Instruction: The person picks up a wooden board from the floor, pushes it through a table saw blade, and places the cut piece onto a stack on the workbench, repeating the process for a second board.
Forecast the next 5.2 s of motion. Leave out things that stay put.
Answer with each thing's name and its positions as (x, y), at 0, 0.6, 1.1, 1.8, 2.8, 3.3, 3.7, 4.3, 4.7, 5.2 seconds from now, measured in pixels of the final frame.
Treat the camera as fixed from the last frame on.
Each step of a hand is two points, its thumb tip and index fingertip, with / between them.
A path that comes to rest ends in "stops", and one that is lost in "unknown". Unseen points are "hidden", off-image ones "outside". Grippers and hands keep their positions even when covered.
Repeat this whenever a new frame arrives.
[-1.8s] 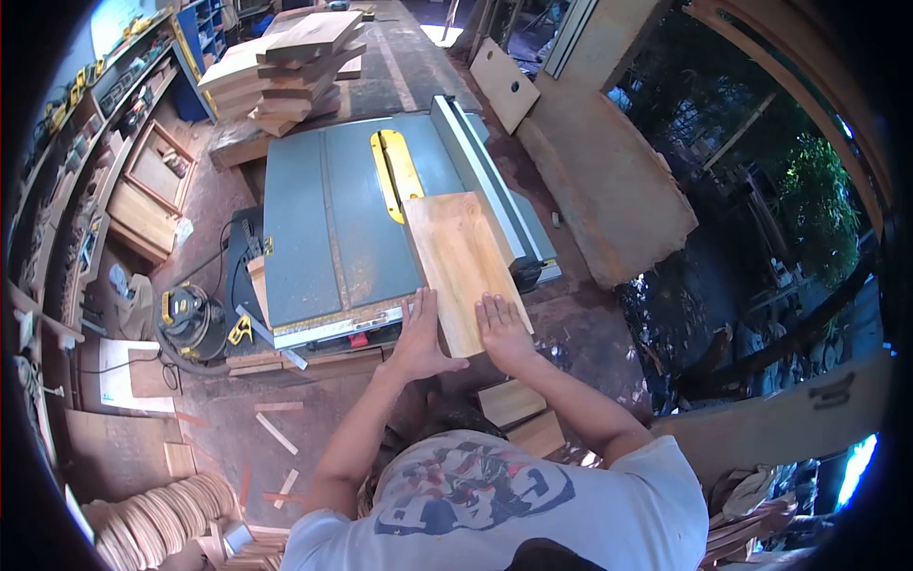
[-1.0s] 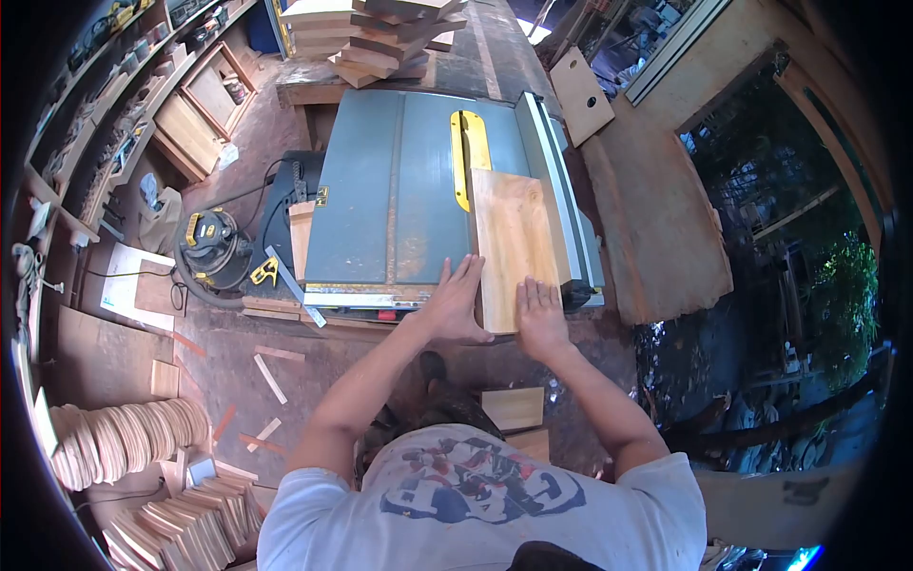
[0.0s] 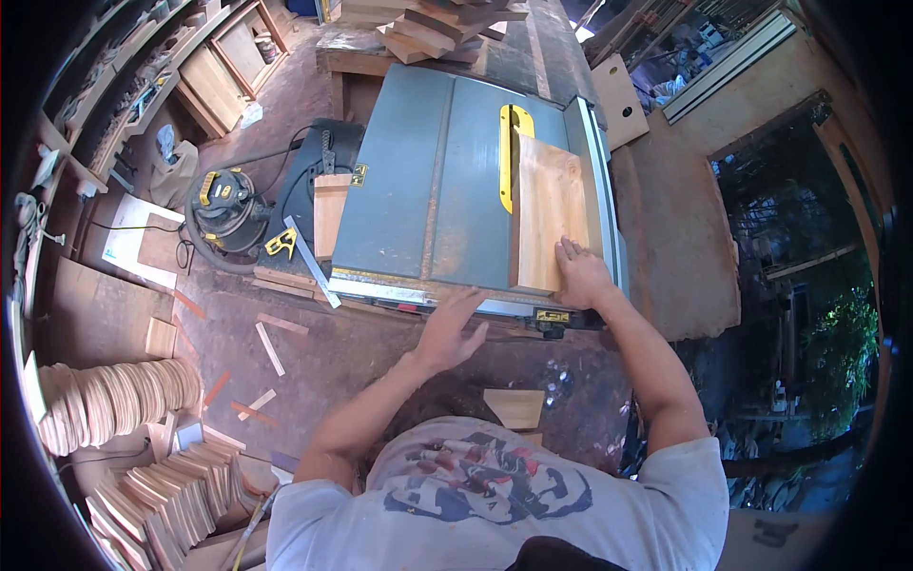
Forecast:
long pale wooden board: (549, 213) (546, 188) (544, 166) (543, 141) (541, 106) (539, 72) (543, 72) (531, 67) (576, 6) outside
left hand: (485, 328)/(484, 293) (396, 316)/(405, 319) (384, 302)/(406, 305) (379, 304)/(405, 299) (376, 300)/(397, 298) (318, 427)/(314, 436) (332, 435)/(325, 436) (338, 427)/(325, 426) (331, 415)/(319, 418) (326, 443)/(319, 447)
right hand: (559, 293)/(564, 243) (558, 263)/(561, 213) (557, 238)/(560, 189) (556, 211)/(558, 164) (551, 166)/(552, 127) (543, 111)/(544, 90) (552, 94)/(561, 98) (545, 62)/(547, 71) (607, 14)/(595, 12) outside

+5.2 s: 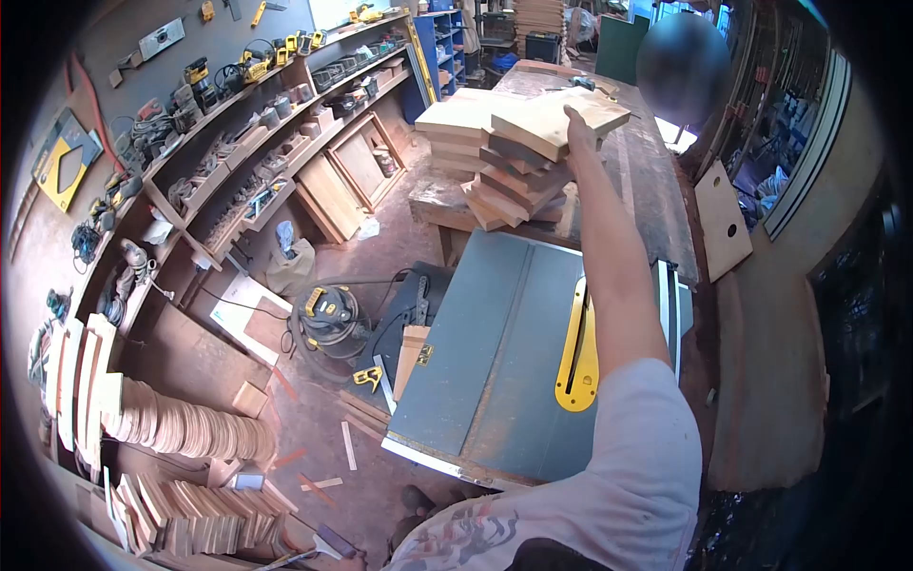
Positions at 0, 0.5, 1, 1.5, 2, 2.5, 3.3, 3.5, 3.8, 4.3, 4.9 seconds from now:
yellowish wooden board with red edge: (562, 552) (562, 552) (562, 552) (565, 553) outside outside (573, 507) (576, 492) (579, 486) (585, 469) (590, 443)
left hand: (359, 541)/(354, 541) (340, 538)/(341, 539) (329, 511)/(336, 495) outside/(417, 569) outside outside (484, 494)/(489, 484) (440, 460)/(452, 455) (437, 449)/(460, 450) (515, 540)/(520, 496) (540, 501)/(544, 457)
right hand: (561, 106)/(567, 116) (571, 389)/(577, 363) outside (539, 554)/(528, 553) outside outside (559, 553)/(567, 530) (560, 543)/(570, 518) (565, 533)/(576, 509) (573, 520)/(582, 493) (582, 505)/(589, 465)

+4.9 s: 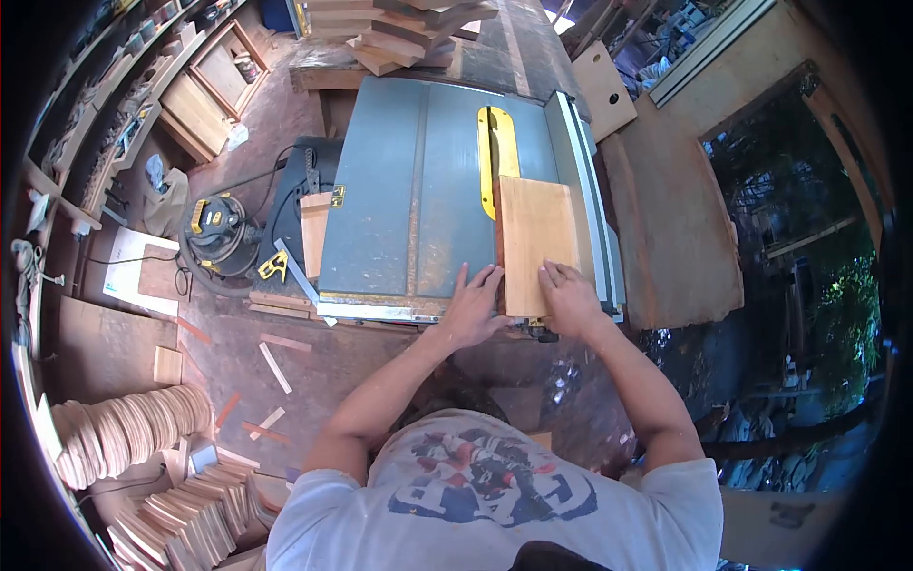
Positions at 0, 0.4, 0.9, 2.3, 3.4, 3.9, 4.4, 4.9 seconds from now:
yellowish wooden board with red edge: (539, 246) (531, 226) (528, 201) (519, 144) (510, 66) (515, 66) (535, 33) outside
left hand: (509, 320)/(498, 268) (502, 316)/(497, 278) (410, 352)/(405, 340) (365, 320)/(390, 312) (330, 433)/(317, 434) (331, 444)/(325, 446) (314, 435)/(307, 436) (320, 430)/(309, 429)
right hand: (552, 314)/(547, 267) (548, 294)/(544, 245) (546, 265)/(542, 218) (540, 204)/(533, 159) (525, 111)/(517, 82) (513, 75)/(527, 75) (556, 30)/(555, 38) outside

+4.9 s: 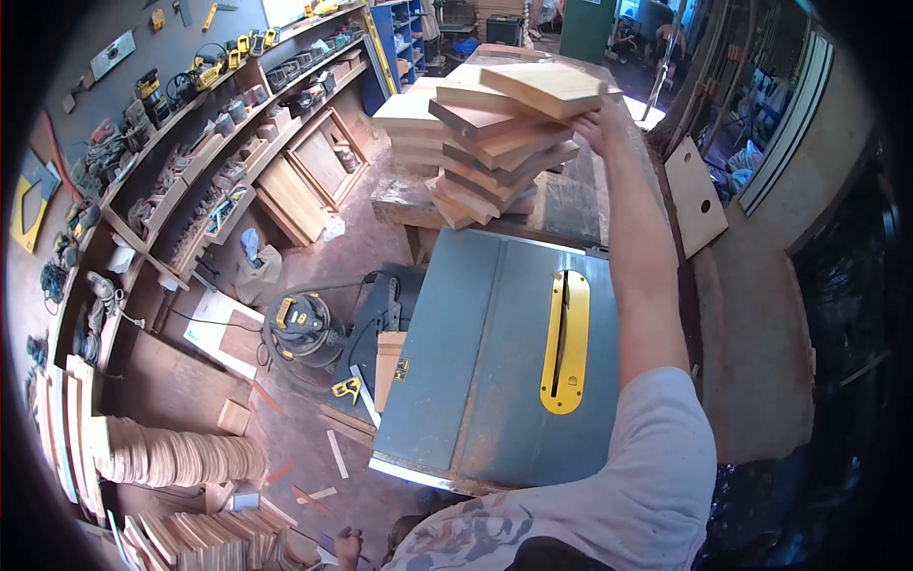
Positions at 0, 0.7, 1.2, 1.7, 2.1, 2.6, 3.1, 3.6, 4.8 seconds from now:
yellowish wooden board with red edge: (544, 87) hidden hidden hidden hidden hidden (437, 172) (437, 172) hidden
reddish-brown wooden board: hidden outside outside outside outside outside outside (573, 500) (576, 483)
left hand: (358, 531)/(349, 526) (315, 529)/(313, 514) (396, 569)/(392, 553) (545, 565)/(548, 547) outside outside (449, 568)/(444, 522) outside/(484, 547) (433, 475)/(449, 469)
right hand: (603, 86)/(592, 100) outside outside outside outside outside outside (567, 554)/(575, 540) (568, 537)/(573, 512)

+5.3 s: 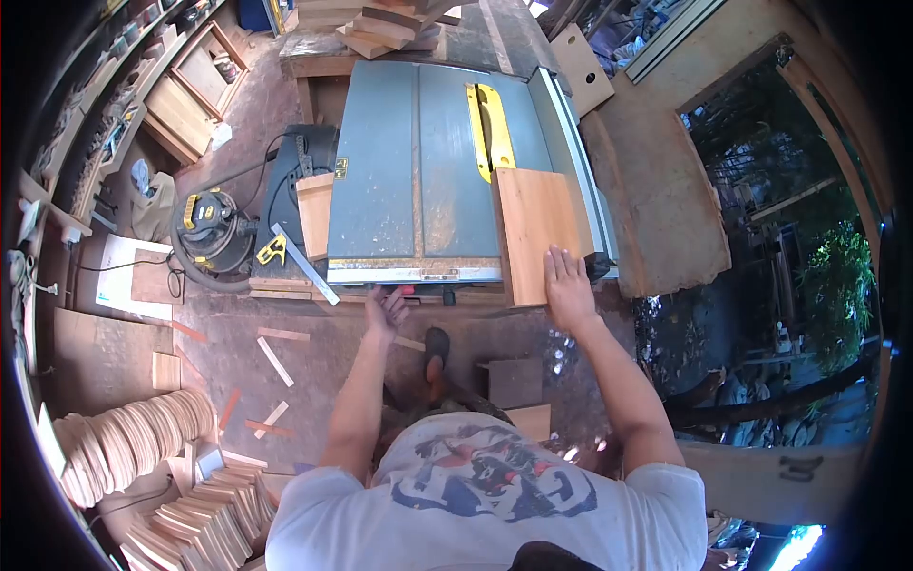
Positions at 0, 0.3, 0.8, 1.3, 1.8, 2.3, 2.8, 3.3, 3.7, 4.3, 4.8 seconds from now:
reddish-brown wooden board: (538, 236) (533, 215) (532, 193) (525, 170) (518, 149) (513, 131) (511, 118) (504, 103) (502, 94) (496, 61) (495, 45)
left hand: (378, 286)/(392, 289) (371, 304)/(382, 304) (374, 296)/(388, 299) (375, 290)/(395, 293) (371, 291)/(399, 288) (374, 289)/(398, 287) (374, 286)/(397, 282) (370, 286)/(392, 278) (369, 280)/(391, 271) (316, 403)/(317, 409) (328, 447)/(327, 449)
right hand: (558, 290)/(555, 252) (555, 274)/(549, 230) (554, 256)/(548, 206) (548, 235)/(542, 185) (544, 215)/(537, 165) (542, 195)/(533, 146) (537, 176)/(528, 132) (532, 162)/(524, 118) (532, 152)/(521, 110) (521, 106)/(510, 76) (512, 84)/(502, 56)

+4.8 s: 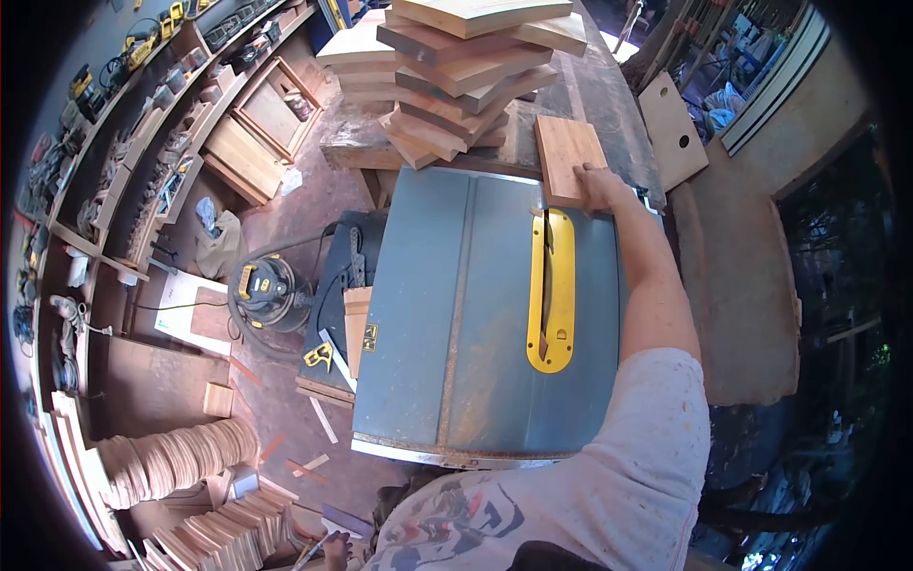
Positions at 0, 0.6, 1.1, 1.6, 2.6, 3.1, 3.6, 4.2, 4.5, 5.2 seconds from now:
reddish-brown wooden board: (572, 161) (559, 163) (560, 162) (553, 157) outside hidden hidden hidden hidden hidden
thin reddish wood offcut strip: (548, 293) (548, 293) (548, 293) (548, 293) (548, 293) (548, 293) (555, 350) outside outside outside
left hand: (346, 535)/(346, 534) (347, 525)/(342, 522) (334, 513)/(325, 508) (342, 530)/(333, 525) (349, 512)/(339, 506) (339, 500)/(335, 495) (312, 497)/(307, 486) (333, 488)/(331, 474) (366, 520)/(361, 505) (410, 552)/(403, 537)
right hand: (591, 213)/(582, 169) (570, 166)/(588, 168) (559, 178)/(584, 173) (567, 149)/(574, 154) (590, 11)/(588, 22) (594, 378)/(608, 391) (566, 379)/(573, 383) outside (500, 563)/(490, 565) (526, 541)/(522, 542)

